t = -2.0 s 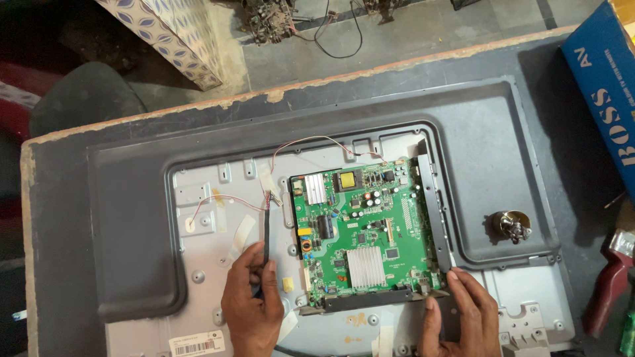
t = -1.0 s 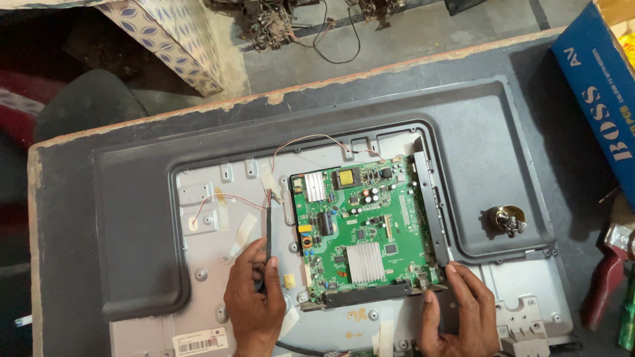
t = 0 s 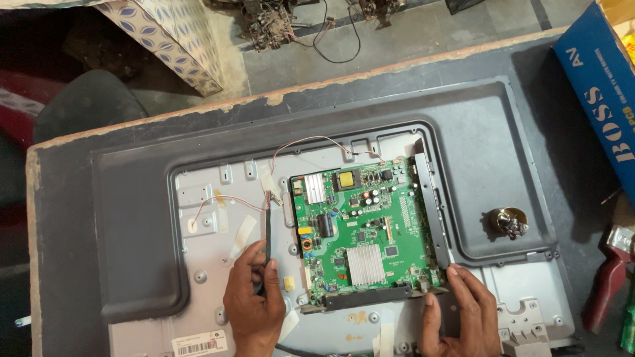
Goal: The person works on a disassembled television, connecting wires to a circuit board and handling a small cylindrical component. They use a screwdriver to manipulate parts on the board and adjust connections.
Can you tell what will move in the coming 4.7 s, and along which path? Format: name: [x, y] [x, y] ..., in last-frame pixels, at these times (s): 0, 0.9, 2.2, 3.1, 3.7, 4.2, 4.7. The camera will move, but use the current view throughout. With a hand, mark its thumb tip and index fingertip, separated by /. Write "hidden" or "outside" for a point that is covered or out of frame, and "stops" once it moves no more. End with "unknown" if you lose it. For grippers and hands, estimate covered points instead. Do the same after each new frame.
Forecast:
black sleeved cable with connector: [267, 260] [267, 260] [338, 282] [341, 297] [334, 284] [324, 296] [326, 300]
left hand: [273, 262]/[259, 244] [274, 262]/[259, 244] [341, 287]/[343, 265] [347, 316]/[358, 294] [305, 294]/[294, 268] [299, 308]/[282, 277] [285, 290]/[283, 278]
right hand: [434, 296]/[454, 270] [433, 296]/[455, 270] [423, 287]/[434, 266] [413, 276]/[419, 264] [402, 255]/[408, 246] [398, 260]/[402, 249] [402, 266]/[405, 258]

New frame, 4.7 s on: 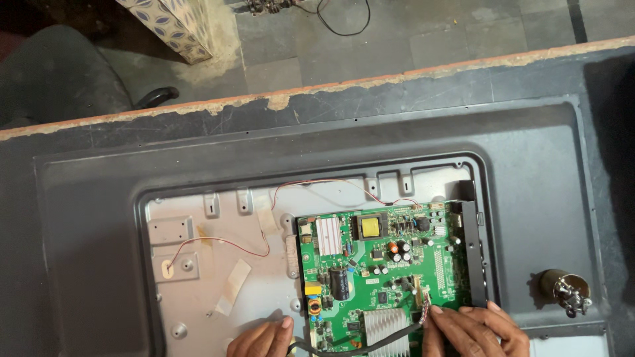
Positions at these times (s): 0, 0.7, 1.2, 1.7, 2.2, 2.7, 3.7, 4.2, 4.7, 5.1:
black sleeved cable with connector: [337, 353] [336, 351] [332, 350] [335, 345] [330, 352] [325, 345] [323, 337] [305, 337] [285, 315] [282, 314]
left hand: [287, 326]/[287, 319] [285, 327]/[285, 318] [299, 351]/[283, 316] [301, 347]/[285, 317] [294, 345]/[282, 317] [286, 341]/[275, 312] outside/[294, 345] outside outside/[270, 342] outside
right hand: [430, 316]/[437, 313] [424, 312]/[435, 305] [420, 309]/[429, 301] [425, 306]/[431, 304] [423, 323]/[427, 323] [423, 313]/[433, 315] [428, 339]/[439, 348] [422, 356]/outside outside outside

